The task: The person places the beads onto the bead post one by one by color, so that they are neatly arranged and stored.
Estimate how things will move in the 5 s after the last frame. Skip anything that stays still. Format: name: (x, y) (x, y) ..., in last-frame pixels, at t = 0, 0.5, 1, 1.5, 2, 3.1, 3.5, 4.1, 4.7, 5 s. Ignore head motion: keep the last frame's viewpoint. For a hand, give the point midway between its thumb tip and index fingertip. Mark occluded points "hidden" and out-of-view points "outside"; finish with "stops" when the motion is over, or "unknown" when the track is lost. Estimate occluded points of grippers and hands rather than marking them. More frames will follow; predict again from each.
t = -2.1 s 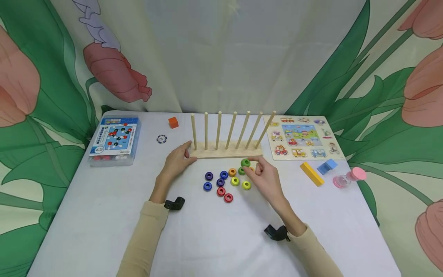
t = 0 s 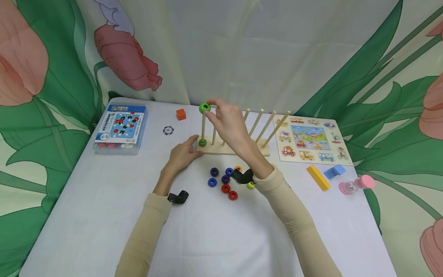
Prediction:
green bead: (205, 109) (202, 139) stops
orange bead: (257, 171) (257, 171) (254, 164) (223, 106) (213, 143) stops
orange bead: (238, 168) (238, 168) (238, 168) (238, 168) (238, 168) (230, 111) (217, 107) (213, 139) stops
yellow bead: (240, 179) (240, 179) (240, 179) (240, 179) (240, 179) (240, 179) (240, 179) (240, 179) (239, 173) (242, 131)
right hand: (208, 106) (248, 146) (255, 162) (225, 107) (233, 130) (233, 116) (221, 104) (239, 152) (242, 172) (245, 133)

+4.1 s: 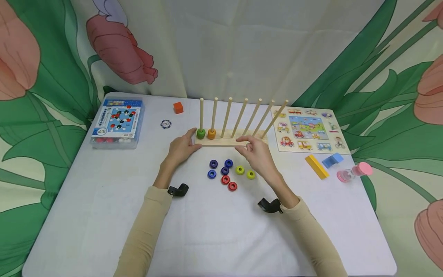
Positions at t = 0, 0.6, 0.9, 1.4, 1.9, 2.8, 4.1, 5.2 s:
yellow bead: (239, 170) (238, 165) (242, 122) (232, 97) (222, 136) stops
yellow bead: (251, 175) (251, 175) (251, 175) (251, 175) (251, 175) (243, 153) (223, 132) (223, 132)
red bead: (233, 186) (233, 186) (233, 186) (233, 186) (233, 186) (233, 186) (233, 186) (241, 138)
right hand: (238, 144) (241, 163) (244, 124) (235, 96) (241, 129) (246, 152) (236, 139) (242, 138)

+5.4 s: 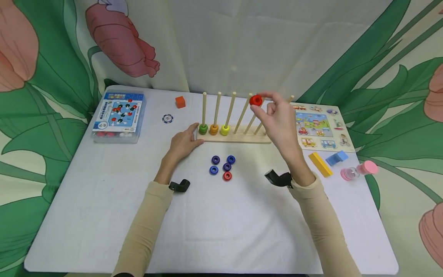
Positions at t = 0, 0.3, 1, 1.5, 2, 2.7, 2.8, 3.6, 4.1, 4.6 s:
red bead: (256, 101) (250, 95) (235, 132) stops
red bead: (227, 176) (227, 176) (227, 176) (228, 170) (255, 98) (237, 128) stops
blue bead: (230, 159) (230, 159) (230, 159) (230, 159) (230, 159) (230, 159) (230, 159) (232, 158) (267, 98) (261, 102)
right hand: (256, 103) (252, 93) (231, 167) (230, 169) (256, 98) (251, 113) (245, 125) (234, 157) (268, 101) (268, 97)

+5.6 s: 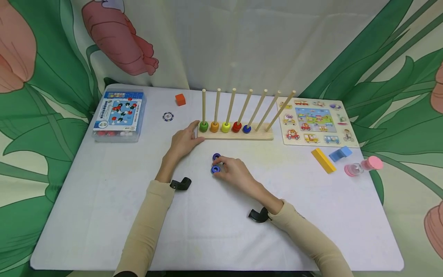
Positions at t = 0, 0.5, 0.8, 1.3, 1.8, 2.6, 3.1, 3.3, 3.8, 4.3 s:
blue bead: (215, 169) (232, 142) (268, 93) (250, 121) (248, 126) stops
purple bead: (227, 163) (227, 163) (227, 163) (227, 163) (227, 163) (253, 123) (280, 91) (265, 116) (257, 129) (257, 129)
right hand: (215, 170) (233, 141) (267, 93) (265, 90) (237, 146) (254, 122) (284, 89) (282, 92) (228, 147) (219, 156)

